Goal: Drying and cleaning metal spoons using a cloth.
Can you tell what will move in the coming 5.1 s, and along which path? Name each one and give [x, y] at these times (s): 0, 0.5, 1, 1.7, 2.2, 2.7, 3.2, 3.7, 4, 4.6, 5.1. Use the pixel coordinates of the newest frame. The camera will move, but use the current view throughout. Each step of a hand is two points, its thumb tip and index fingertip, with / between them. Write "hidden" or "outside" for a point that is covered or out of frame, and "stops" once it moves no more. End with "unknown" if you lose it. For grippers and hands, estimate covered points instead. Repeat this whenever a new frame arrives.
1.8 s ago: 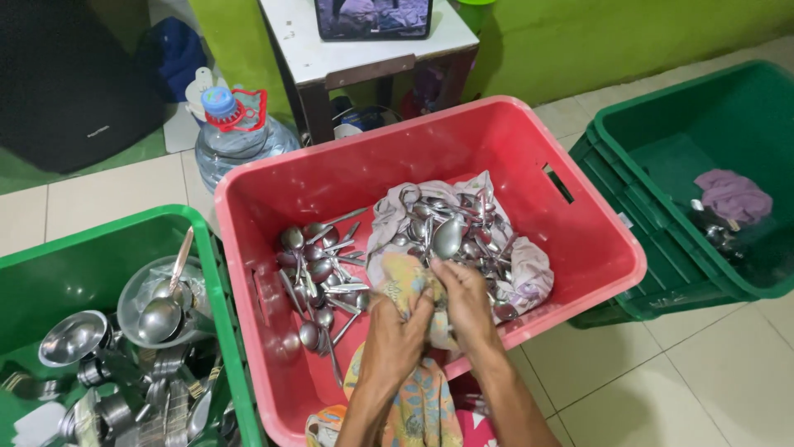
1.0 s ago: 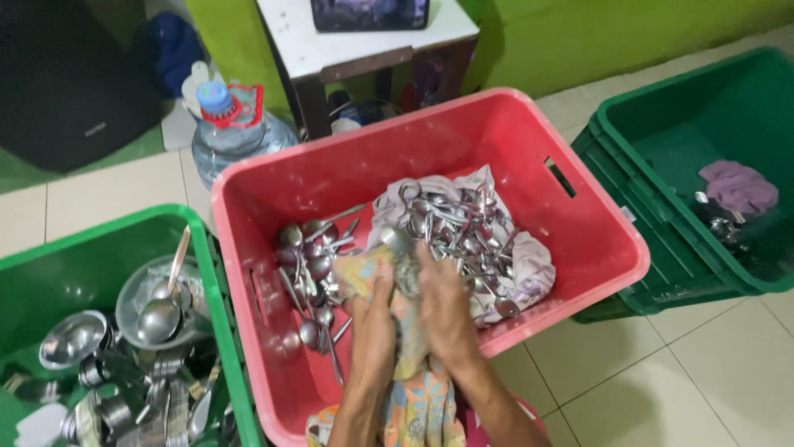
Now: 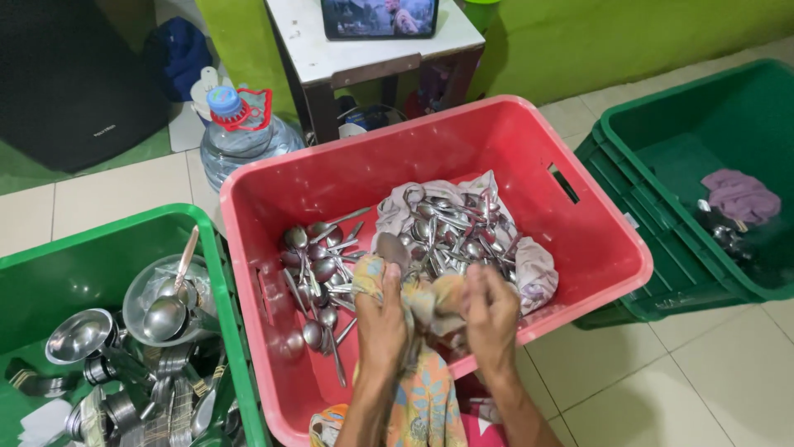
yellow floral cloth: [416, 354] [425, 367] [401, 366] [383, 344] [370, 323] [372, 323] [377, 326] [391, 328] [411, 342] [406, 342] [404, 341]
metal spoon: [393, 257] [473, 278] hidden hidden hidden hidden hidden hidden hidden hidden hidden
large metal spoon: hidden hidden hidden hidden hidden hidden hidden [511, 201] [421, 251] [427, 268] [447, 249]
left hand: [393, 270]/[400, 264] [457, 311]/[432, 352] [364, 281]/[383, 317] [324, 284]/[348, 294] [298, 231]/[310, 228] [318, 232]/[308, 230] [330, 222]/[326, 229] [344, 217]/[355, 233] [352, 230]/[385, 234] [355, 226]/[371, 233] [365, 231]/[380, 245]
right hand: [472, 275]/[465, 296] [485, 242]/[474, 251] [443, 237]/[439, 233] [502, 198]/[513, 212] [461, 272]/[471, 276] [491, 304]/[496, 304] [481, 253]/[489, 251] [503, 206]/[505, 222] [433, 261]/[423, 243] [436, 275]/[427, 257] [465, 264]/[454, 243]

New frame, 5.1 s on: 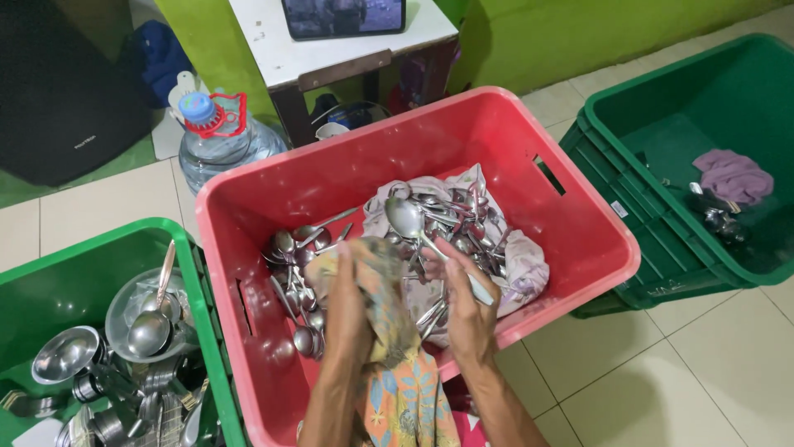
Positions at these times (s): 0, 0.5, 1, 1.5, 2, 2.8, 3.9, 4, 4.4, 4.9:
yellow floral cloth: [392, 341] [391, 343] [398, 336] [405, 338] [405, 348] [426, 347] [422, 348] [424, 346] [417, 362] [420, 360]
large metal spoon: [432, 246] [408, 252] [391, 233] [410, 253] [407, 280] [418, 251] [387, 253] [393, 251] [394, 272] [400, 265]
left hand: [345, 233]/[365, 245] [334, 247]/[372, 249] [391, 255]/[402, 272] [415, 269]/[388, 266] [399, 268]/[400, 285] [412, 280]/[412, 284] [381, 270]/[397, 268] [376, 268]/[392, 262] [393, 279]/[396, 284] [394, 281]/[400, 285]
right hand: [450, 260]/[439, 239] [425, 278]/[419, 250] [420, 247]/[401, 236] [433, 261]/[424, 259] [417, 293]/[414, 269] [436, 244]/[442, 234] [460, 259]/[457, 238] [456, 260]/[449, 241] [410, 265]/[400, 252] [418, 248]/[415, 243]

